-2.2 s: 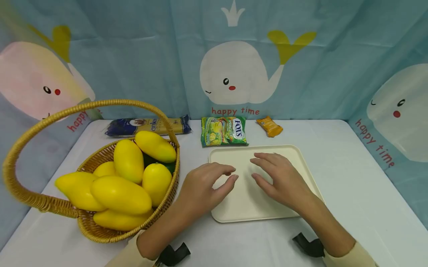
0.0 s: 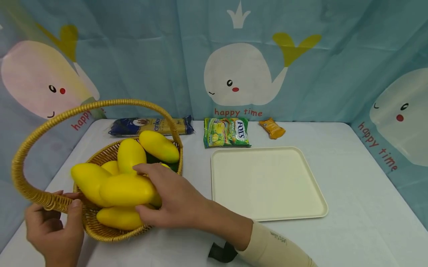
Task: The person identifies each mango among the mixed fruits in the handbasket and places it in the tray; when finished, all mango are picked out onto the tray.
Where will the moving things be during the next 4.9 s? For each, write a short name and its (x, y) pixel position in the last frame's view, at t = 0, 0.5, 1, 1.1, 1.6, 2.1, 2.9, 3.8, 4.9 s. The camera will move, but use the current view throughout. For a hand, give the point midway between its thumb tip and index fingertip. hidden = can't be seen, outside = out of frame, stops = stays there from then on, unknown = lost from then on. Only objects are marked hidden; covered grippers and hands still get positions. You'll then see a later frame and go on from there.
yellow mango: (128, 191) (137, 198) (124, 206) (119, 209) (136, 190) (142, 200) (168, 197) (215, 155) (223, 157)
right hand: (129, 190) (122, 197) (121, 207) (119, 208) (130, 183) (130, 200) (161, 196) (211, 143) (221, 144)

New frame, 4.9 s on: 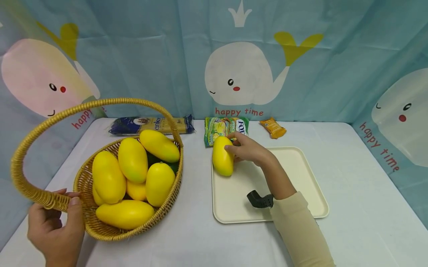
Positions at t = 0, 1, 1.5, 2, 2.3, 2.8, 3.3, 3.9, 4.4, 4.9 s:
yellow mango: (160, 145) (160, 145) (160, 145) (149, 139) (146, 140) (155, 146) (158, 148) (172, 148) (190, 145) (213, 135)
right hand: (221, 143) (222, 136) (176, 151) (144, 145) (144, 144) (150, 146) (156, 149) (170, 148) (190, 145) (215, 132)

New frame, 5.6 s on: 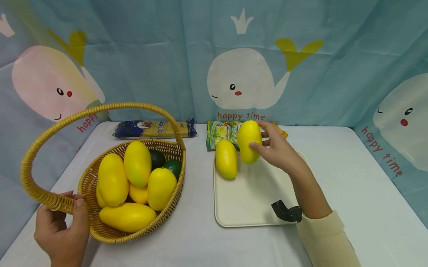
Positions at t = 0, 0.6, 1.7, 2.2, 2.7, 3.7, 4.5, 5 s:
yellow mango: (249, 142) (247, 157) (242, 157) stops
right hand: (250, 133) (247, 149) (244, 148) (248, 139) (203, 155) (155, 181) (155, 177) (155, 174)

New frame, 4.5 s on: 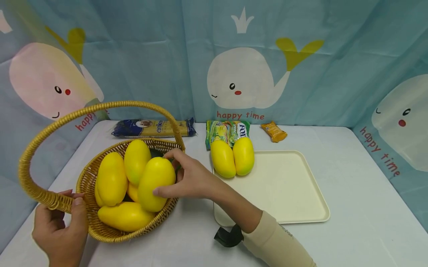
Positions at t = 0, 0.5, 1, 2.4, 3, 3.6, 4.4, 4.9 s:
yellow mango: (156, 184) (157, 182) (164, 180) (238, 158) (268, 154) (265, 157) stops
right hand: (154, 176) (155, 173) (161, 172) (238, 150) (268, 145) (265, 147) (265, 150) (267, 146)

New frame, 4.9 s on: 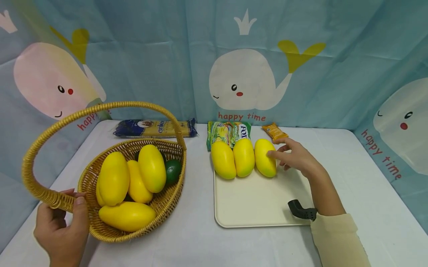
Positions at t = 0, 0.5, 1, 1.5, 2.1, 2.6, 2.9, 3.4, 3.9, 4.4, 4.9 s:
yellow mango: (152, 168) (152, 168) (152, 168) (147, 169) (147, 170) (152, 169) (157, 171) (172, 169) (196, 163) (226, 159) (262, 150)
right hand: (268, 148) (236, 149) (155, 165) (143, 168) (146, 169) (151, 167) (157, 168) (172, 168) (197, 162) (227, 158) (264, 148)

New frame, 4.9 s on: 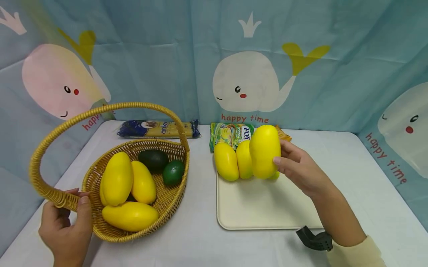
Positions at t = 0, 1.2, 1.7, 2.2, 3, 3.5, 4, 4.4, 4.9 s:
yellow mango: (265, 152) (292, 158) (291, 160) stops
right hand: (267, 150) (298, 153) (295, 154) (291, 155) (293, 153) (292, 153) (293, 152) (295, 150) (282, 146)

